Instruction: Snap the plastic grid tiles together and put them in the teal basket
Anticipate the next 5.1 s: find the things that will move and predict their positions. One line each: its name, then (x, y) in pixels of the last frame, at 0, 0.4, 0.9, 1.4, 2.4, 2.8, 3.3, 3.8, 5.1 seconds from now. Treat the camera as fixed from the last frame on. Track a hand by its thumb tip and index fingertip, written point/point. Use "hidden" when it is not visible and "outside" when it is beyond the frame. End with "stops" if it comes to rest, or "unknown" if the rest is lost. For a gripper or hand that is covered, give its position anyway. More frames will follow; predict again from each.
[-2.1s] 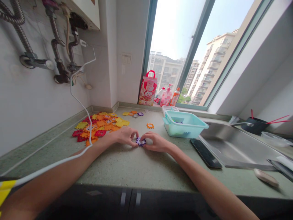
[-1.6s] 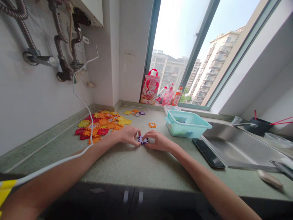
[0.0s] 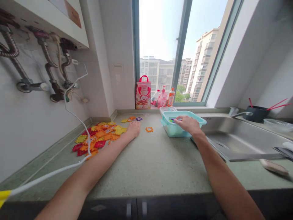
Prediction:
purple grid tile: (139, 119) (140, 125) (142, 134) (144, 146) (162, 116) (173, 118) hidden hidden hidden
yellow frame tile: hidden hidden hidden hidden hidden hidden hidden (130, 133) (145, 130)
left hand: (138, 127)/(140, 125) (145, 120)/(144, 118) (143, 130)/(143, 133) (142, 152)/(143, 152) (110, 130)/(108, 128) (111, 129)/(108, 127) (117, 130)/(114, 127) (120, 131)/(118, 128) (120, 135)/(121, 134)
right hand: (174, 120)/(176, 120) (174, 119)/(175, 120) (173, 117)/(174, 118) (144, 150)/(141, 147) (164, 121)/(162, 116) (174, 116)/(175, 113) (154, 128)/(152, 127) (149, 141)/(146, 136) (149, 143)/(146, 139)

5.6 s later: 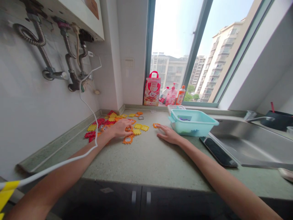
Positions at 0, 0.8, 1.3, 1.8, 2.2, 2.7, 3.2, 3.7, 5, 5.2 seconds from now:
orange frame tile: (156, 126) (156, 133) (157, 137) (158, 137) (155, 138) (152, 138) (149, 137) (148, 139) (149, 129) (144, 137)
orange tile with white center: (128, 140) (132, 140) (135, 138) (139, 140) (139, 140) (141, 139) (146, 138) (147, 139) (143, 140) (143, 140)
orange frame tile: hidden hidden (135, 132) (138, 133) (140, 133) (140, 134) (140, 136) (140, 137) (133, 141) (133, 141)
left hand: (132, 133)/(132, 131) (136, 135)/(136, 133) (137, 136)/(138, 127) (136, 137)/(137, 132) (139, 138)/(139, 131) (136, 137)/(142, 138) (142, 140)/(144, 139) (141, 140)/(142, 134) (142, 129)/(143, 127) (140, 126)/(139, 128)
right hand: (157, 135)/(155, 127) (157, 137)/(157, 136) (156, 140)/(155, 133) (156, 138)/(152, 133) (154, 134)/(154, 133) (154, 140)/(155, 137) (151, 140)/(150, 135) (151, 143)/(150, 139) (149, 134)/(148, 130) (144, 140)/(143, 136)

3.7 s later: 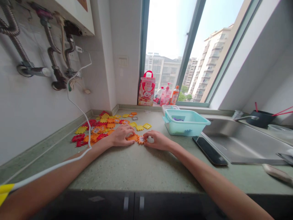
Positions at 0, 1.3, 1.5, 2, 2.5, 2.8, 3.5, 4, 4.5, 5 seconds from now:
orange frame tile: (141, 140) (142, 130) (138, 138) (140, 140) (178, 109) (190, 116) hidden hidden hidden hidden
orange tile with white center: (140, 141) (136, 141) (136, 141) (140, 141) (178, 109) (190, 116) hidden hidden hidden hidden
orange frame tile: (133, 139) (126, 143) (126, 143) (126, 143) (126, 142) (127, 140) (129, 140) (139, 141) (137, 139) (142, 137)
orange tile with white center: hidden hidden hidden hidden hidden hidden (121, 131) (122, 133) (136, 138) (142, 137)
left hand: (134, 141)/(135, 136) (135, 130)/(136, 128) (132, 127)/(132, 129) (128, 127)/(127, 130) (124, 147)/(124, 137) (126, 145)/(124, 139) (119, 125)/(121, 124) (120, 132)/(121, 132) (128, 133)/(129, 131) (113, 127)/(113, 120)
right hand: (144, 144)/(143, 141) (142, 135)/(142, 131) (137, 141)/(136, 137) (141, 146)/(138, 142) (178, 113)/(178, 108) (186, 117)/(189, 117) (152, 130)/(148, 123) (141, 144)/(141, 142) (139, 140)/(138, 137) (143, 140)/(141, 136)

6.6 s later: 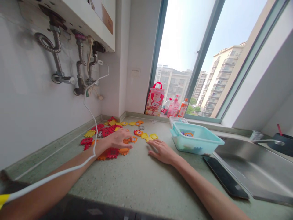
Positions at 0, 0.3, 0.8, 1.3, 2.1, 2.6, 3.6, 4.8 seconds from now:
orange tile with white center: (133, 139) (136, 141) (142, 144) (148, 148) (144, 152) (186, 122) hidden hidden
orange tile with white grid: hidden hidden (135, 146) (135, 145) (144, 152) (186, 122) hidden hidden
left hand: (132, 148)/(133, 142) (138, 147)/(143, 136) (135, 147)/(137, 142) (134, 150)/(135, 144) (130, 135)/(131, 133) (129, 136)/(128, 138) (102, 135)/(104, 134) (102, 141)/(100, 139)
right hand: (149, 152)/(147, 143) (149, 149)/(148, 140) (150, 150)/(145, 145) (148, 153)/(149, 149) (145, 157)/(144, 153) (185, 125)/(187, 121) (166, 138)/(162, 134) (156, 150)/(153, 147)

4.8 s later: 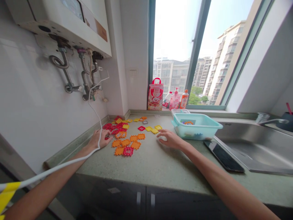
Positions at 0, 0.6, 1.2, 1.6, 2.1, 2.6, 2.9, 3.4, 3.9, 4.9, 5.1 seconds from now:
gray frame tile: (145, 122) (145, 122) (145, 122) (148, 122) (148, 122) (147, 122) (156, 114) (169, 104) hidden hidden hidden
solid orange tile: hidden hidden hidden hidden hidden hidden hidden hidden (141, 136) (157, 140) (158, 140)
solid orange tile: hidden hidden hidden hidden hidden hidden hidden hidden (134, 138) (147, 142) (147, 142)
left hand: (112, 137)/(110, 135) (123, 126)/(121, 120) (146, 123)/(145, 123) (149, 124)/(147, 124) (150, 121)/(149, 120) (149, 125)/(149, 123) (158, 117)/(157, 115) (175, 111)/(171, 106) (134, 129)/(134, 127) (141, 144)/(146, 141) (142, 144)/(146, 141)

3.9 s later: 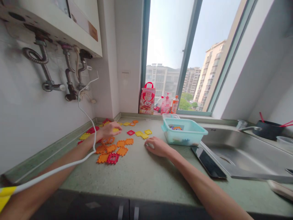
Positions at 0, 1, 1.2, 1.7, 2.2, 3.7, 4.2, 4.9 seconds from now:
solid orange tile: (129, 142) (145, 146) (146, 146) (149, 146) (145, 148) (166, 119) hidden hidden
solid orange tile: (121, 144) (134, 148) (134, 148) (132, 147) (134, 148) (166, 119) hidden hidden
solid orange tile: (122, 151) (122, 151) (122, 151) (122, 151) (122, 151) (124, 156) (125, 153) (135, 147)
left hand: (122, 134)/(122, 132) (128, 151)/(133, 147) (129, 151)/(133, 147) (128, 149)/(131, 143) (129, 149)/(133, 142) (125, 165)/(127, 154) (127, 159)/(128, 152) (111, 145)/(108, 141)
right hand: (147, 147)/(144, 146) (145, 148)/(142, 143) (145, 149)/(143, 146) (144, 143)/(142, 142) (147, 149)/(146, 148) (166, 123)/(166, 119) (177, 122)/(178, 120) (140, 150)/(138, 149)

